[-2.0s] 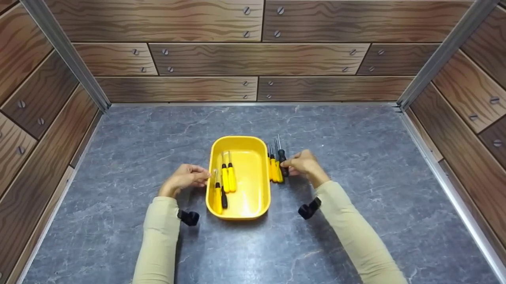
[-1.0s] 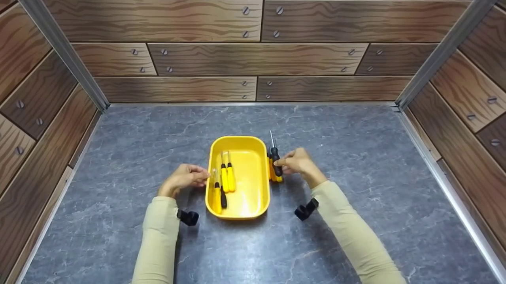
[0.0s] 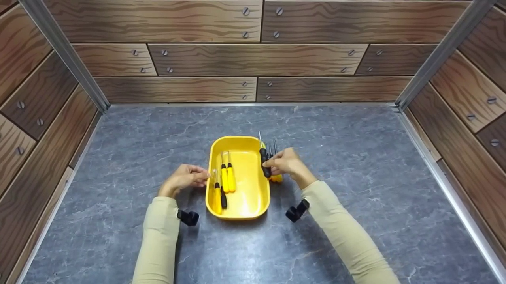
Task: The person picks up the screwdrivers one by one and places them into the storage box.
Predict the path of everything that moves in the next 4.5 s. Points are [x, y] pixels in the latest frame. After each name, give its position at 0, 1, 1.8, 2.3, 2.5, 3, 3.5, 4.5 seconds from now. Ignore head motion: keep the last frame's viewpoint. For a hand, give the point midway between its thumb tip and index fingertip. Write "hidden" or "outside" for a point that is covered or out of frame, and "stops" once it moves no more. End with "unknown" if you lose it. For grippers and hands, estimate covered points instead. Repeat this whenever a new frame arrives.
black-handled screwdriver: [265, 158] [253, 161] [245, 163] [241, 166] [240, 169] [239, 172] stops
right hand: [272, 168] [261, 171] [253, 174] [251, 177] [251, 177] [249, 177] [249, 179] [246, 180]

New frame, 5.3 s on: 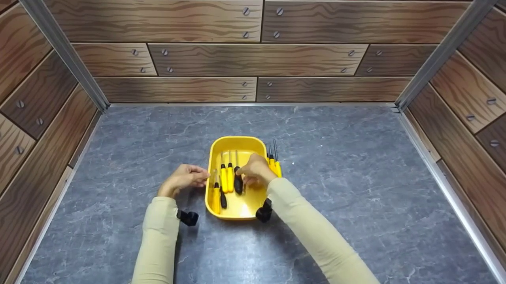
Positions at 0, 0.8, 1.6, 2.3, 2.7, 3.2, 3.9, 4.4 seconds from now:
right hand: [249, 175] [249, 171] [262, 165] [272, 162] [277, 163] [283, 165] [285, 167] [286, 171]

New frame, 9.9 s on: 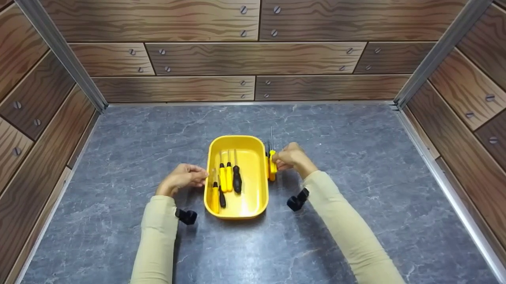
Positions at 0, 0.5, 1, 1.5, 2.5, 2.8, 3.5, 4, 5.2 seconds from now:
long all-yellow-handled screwdriver: [273, 155] [269, 154] [263, 155] [257, 157] [246, 164] [245, 168] [242, 174] [243, 177] [243, 179]
right hand: [282, 164] [278, 164] [272, 166] [266, 168] [257, 173] [256, 176] [254, 180] [254, 183] [255, 177]

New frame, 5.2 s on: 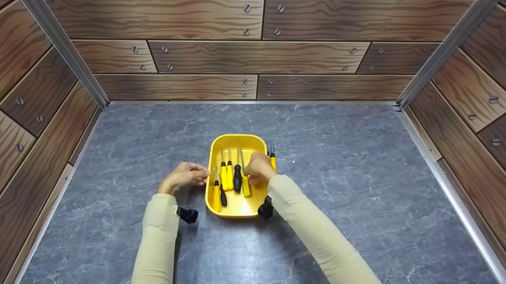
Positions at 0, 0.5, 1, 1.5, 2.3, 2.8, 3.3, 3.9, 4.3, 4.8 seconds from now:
right hand: [257, 176] [256, 173] [260, 172] [263, 172] [270, 169] [276, 170] [282, 169] stops

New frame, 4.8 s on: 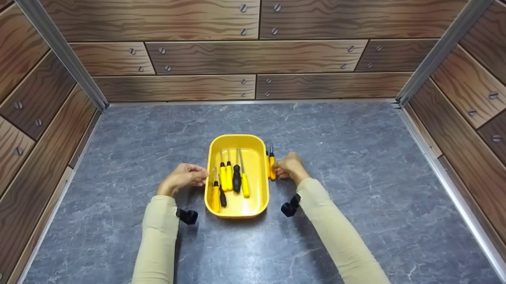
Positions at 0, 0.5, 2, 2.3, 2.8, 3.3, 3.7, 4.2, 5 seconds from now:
yellow screwdriver with black collar: [272, 162] [272, 162] [274, 162] [274, 161] [276, 158] [276, 156] [276, 154] [273, 151] [265, 151]
right hand: [282, 170] [281, 171] [280, 169] [281, 168] [283, 165] [284, 164] [283, 162] [280, 160] [272, 160]

